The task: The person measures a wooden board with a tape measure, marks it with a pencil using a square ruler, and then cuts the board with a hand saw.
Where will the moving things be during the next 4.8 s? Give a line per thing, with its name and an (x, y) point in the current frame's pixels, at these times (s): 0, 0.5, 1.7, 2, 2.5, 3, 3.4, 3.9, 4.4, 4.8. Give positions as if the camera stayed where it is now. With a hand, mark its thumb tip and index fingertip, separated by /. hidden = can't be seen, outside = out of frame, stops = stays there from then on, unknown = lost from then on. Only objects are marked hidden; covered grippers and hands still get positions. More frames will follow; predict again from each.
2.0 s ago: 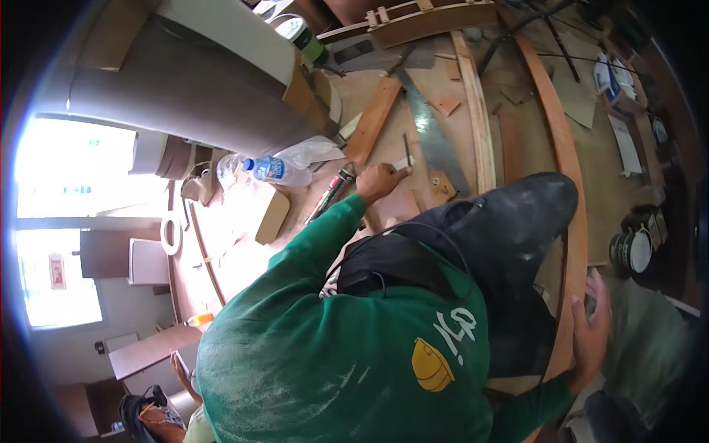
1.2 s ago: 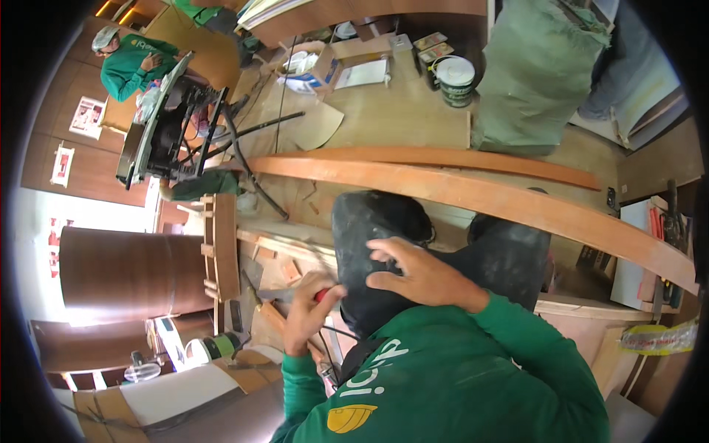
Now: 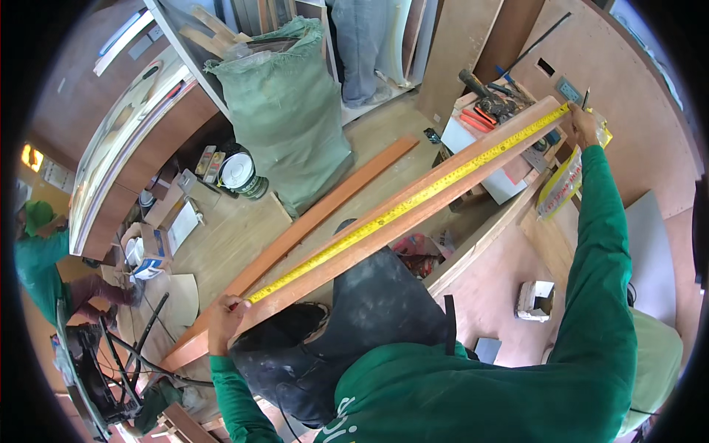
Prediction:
red tape measure with yellow blade: (234, 306) (245, 313) (208, 354) (209, 353) (214, 349) (219, 343) (221, 342) (221, 341) (219, 344) (201, 351)
black pencil with yellow end: (585, 100) hidden (255, 280) (256, 292) (249, 301) (251, 300) (251, 300) (248, 298) (285, 273) (342, 248)
left hand: (247, 305)/(242, 309) (263, 300)/(258, 309) (235, 322)/(228, 328) (236, 322)/(228, 325) (237, 320)/(228, 323) (238, 317)/(226, 318) (238, 317)/(227, 319) (237, 315)/(227, 318) (235, 317)/(225, 321) (216, 319)/(210, 326)
right hand: (569, 99)/(570, 113) (563, 120)/(559, 107) (251, 287)/(247, 278) (249, 297)/(250, 295) (245, 310)/(247, 308) (248, 308)/(249, 305) (247, 308)/(248, 306) (245, 305)/(246, 303) (275, 282)/(272, 272) (331, 253)/(327, 243)

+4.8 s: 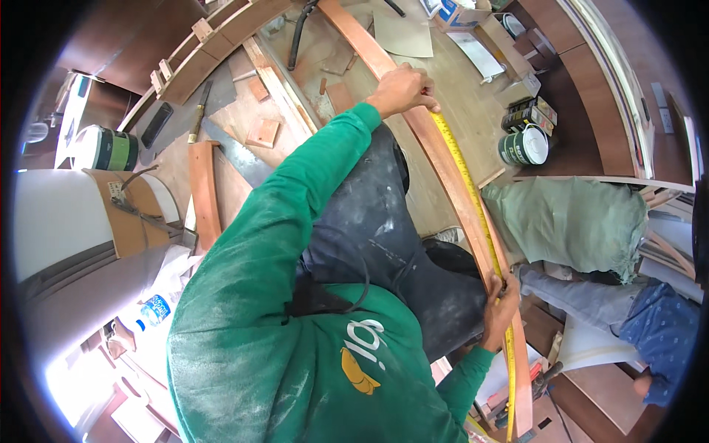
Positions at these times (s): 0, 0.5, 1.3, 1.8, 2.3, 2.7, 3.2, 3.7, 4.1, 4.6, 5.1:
long reddish wooden board: (438, 153) (438, 153) (438, 153) (438, 153) (438, 153) (438, 153) (438, 153) (438, 153) (438, 153) (436, 213) (435, 195)
red tape measure with yellow blade: (424, 95) (436, 106) (278, 236) (222, 254) (238, 244) (252, 235) (252, 235) hidden hidden hidden hidden
black pencil with yellow end: (501, 288) (515, 292) (478, 240) (298, 205) (417, 226) (446, 246) (448, 253) (447, 240) (445, 230) (444, 220) (442, 261)
metal try square: hidden hidden hidden (211, 286) (211, 286) (266, 258) (538, 373) (536, 212) (562, 266) (600, 319) (525, 269)
left hand: (436, 112)/(422, 96) (445, 121)/(425, 100) (333, 216)/(314, 203) (273, 225)/(258, 231) (250, 206)/(233, 186) (243, 257)/(232, 248) (321, 118)/(322, 124) (435, 154)/(432, 155) (441, 173)/(432, 170) (386, 107)/(387, 91) (442, 173)/(439, 181)
right hand: (499, 277)/(505, 273) (504, 279)/(509, 277) (402, 224)/(403, 218) (281, 204)/(277, 195) (401, 216)/(396, 208) (438, 236)/(433, 225) (438, 237)/(429, 217) (454, 218)/(433, 211) (419, 191)/(410, 193) (436, 213)/(422, 207) (432, 246)/(426, 242)

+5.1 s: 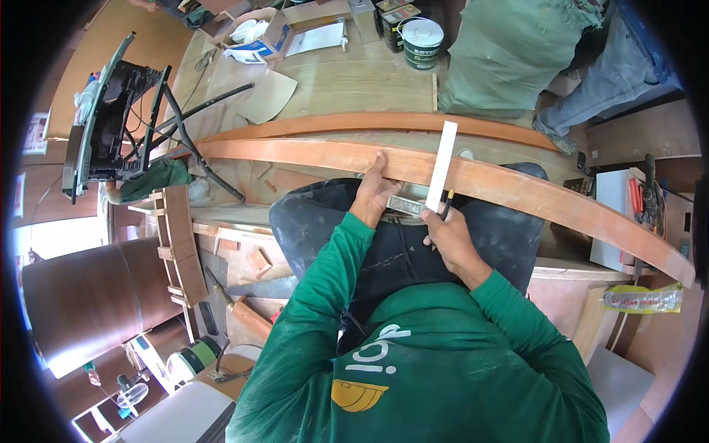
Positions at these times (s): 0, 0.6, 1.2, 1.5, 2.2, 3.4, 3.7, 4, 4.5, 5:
long reddish wooden board: (399, 165) (377, 158) (378, 156) (378, 156) (397, 159) (386, 147) (391, 144) (391, 145) (393, 144) (380, 126)
black pencil with yellow end: (445, 210) (408, 189) (504, 182) (573, 180) (447, 193) (468, 153) (452, 177) (448, 172) (468, 200) (409, 218)
metal try square: (439, 177) (387, 167) (480, 130) (564, 141) (418, 153) (416, 159) (417, 157) (418, 158) (419, 154) (230, 251)
left hand: (380, 150)/(390, 153) (381, 209)/(390, 170) (335, 150)/(319, 125) (320, 140)/(310, 119) (408, 200)/(428, 162) (415, 197)/(437, 160) (415, 198)/(437, 160) (415, 197)/(436, 160) (415, 191)/(427, 162) (231, 278)/(242, 271)
right hand: (422, 211)/(419, 210) (388, 188)/(391, 191) (481, 186)/(479, 199) (557, 179)/(553, 182) (426, 185)/(423, 188) (465, 151)/(464, 155) (443, 175)/(445, 166) (438, 170)/(443, 166) (457, 200)/(457, 200) (398, 223)/(399, 225)

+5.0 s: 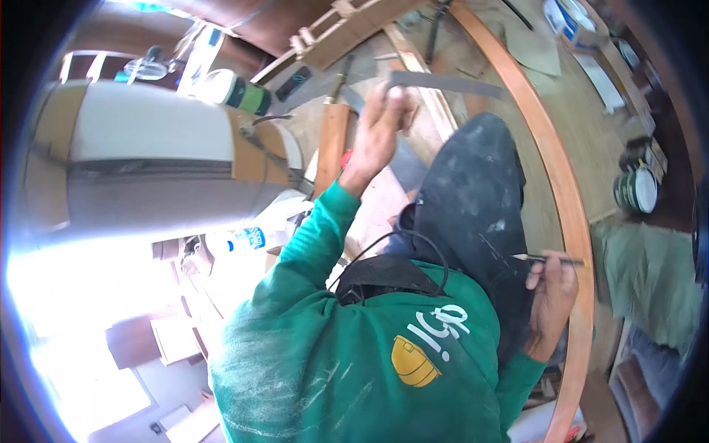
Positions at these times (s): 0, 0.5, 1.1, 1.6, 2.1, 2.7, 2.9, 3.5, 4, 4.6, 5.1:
long reddish wooden board: (565, 188) (565, 188) (565, 188) (565, 188) (565, 188) (559, 186) (546, 189) (550, 221) (556, 212) (541, 208) (563, 250)
black pencil with yellow end: (548, 259) (368, 187) (368, 187) (368, 187) hidden hidden hidden hidden hidden hidden hidden
metal try square: (432, 82) (346, 184) (342, 181) (342, 181) (342, 181) hidden hidden hidden hidden hidden hidden
hand saw with wooden handle: (404, 161) (404, 161) (391, 153) (380, 54) (656, 198) (617, 222) (614, 229) (645, 217) (633, 229) (636, 250) (660, 260)
left hand: (404, 95)/(413, 103) (365, 219)/(359, 205) (404, 164)/(405, 164) (392, 78)/(377, 77) (643, 237)/(630, 208) (410, 126)/(404, 111) (405, 134)/(400, 119) (379, 103)/(376, 88) (480, 83)/(488, 75) (546, 205)/(541, 194) (566, 238)/(564, 217)
right hand: (547, 253)/(538, 252) (374, 204)/(390, 202) (511, 250)/(499, 240) (533, 279)/(532, 257) (571, 269)/(598, 267) (576, 327)/(587, 322) (565, 344)/(583, 335) (545, 307)/(566, 300) (550, 307)/(571, 304) (541, 322)/(561, 322) (535, 319)/(550, 324)

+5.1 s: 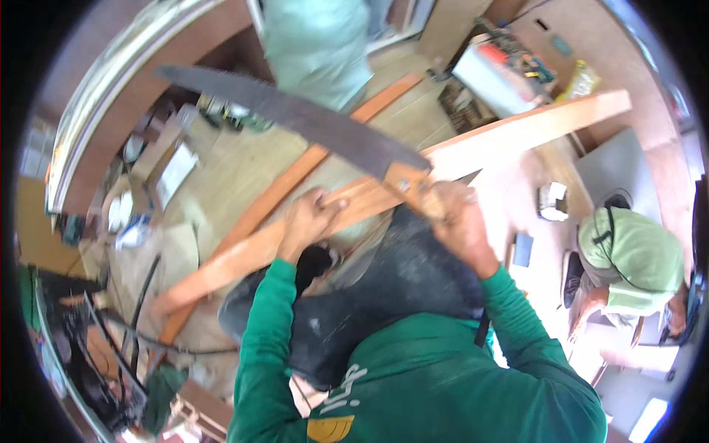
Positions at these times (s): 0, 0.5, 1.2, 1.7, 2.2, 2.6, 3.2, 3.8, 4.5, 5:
long reddish wooden board: (360, 200) (374, 178) (285, 228) (294, 226) (315, 208) (365, 195) (345, 215) (329, 173) (326, 193) (314, 200)
hand saw with wooden handle: (327, 131) (370, 96) (474, 79) (431, 94) (419, 175) (423, 182) (426, 187) (415, 176) (369, 165) (374, 190)
left hand: (347, 201)/(328, 204) (349, 182)/(332, 185) (370, 172)/(346, 167) (373, 169)/(353, 169) (364, 173)/(346, 176) (358, 185)/(343, 198) (371, 190)/(353, 198) (313, 173)/(301, 186) (333, 182)/(320, 196) (328, 174)/(323, 179)
right hand: (436, 210)/(434, 191) (456, 222)/(457, 212) (475, 218)/(471, 204) (460, 226)/(456, 211) (473, 250)/(477, 235) (468, 265)/(472, 241) (465, 267)/(469, 243) (458, 272)/(460, 246) (429, 243)/(433, 222) (431, 254)/(434, 234)

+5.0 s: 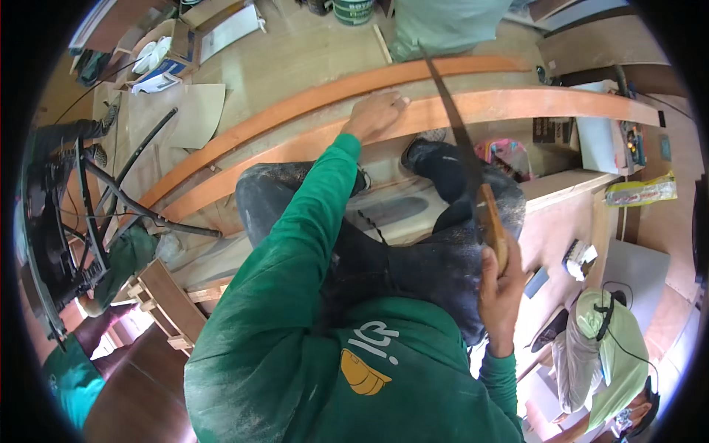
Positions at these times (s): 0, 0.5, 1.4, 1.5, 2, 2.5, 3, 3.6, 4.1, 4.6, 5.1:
long reddish wooden board: (382, 120) (371, 119) (374, 120) (374, 119) (364, 123) (377, 119) (380, 118) (373, 120) stops
hand saw with wooden handle: (465, 150) (448, 189) (450, 204) (447, 187) (429, 141) (459, 196) (452, 207) (430, 153) (418, 119) (419, 127) (440, 182)
left hand: (408, 101)/(396, 101) (416, 100)/(399, 104) (414, 98)/(398, 106) (414, 98)/(398, 105) (407, 137)/(400, 99) (400, 127)/(402, 99) (399, 129)/(407, 94) (403, 129)/(406, 96) (405, 127)/(406, 96) (409, 131)/(409, 99) (408, 133)/(411, 101)
right hand: (489, 248)/(498, 228) (472, 281)/(484, 259) (473, 304)/(486, 278) (467, 269)/(477, 245) (452, 199)/(455, 181) (485, 305)/(492, 279) (478, 312)/(485, 287) (461, 227)/(466, 200) (445, 174)/(449, 151) (455, 202)/(459, 179) (468, 264)/(473, 237)

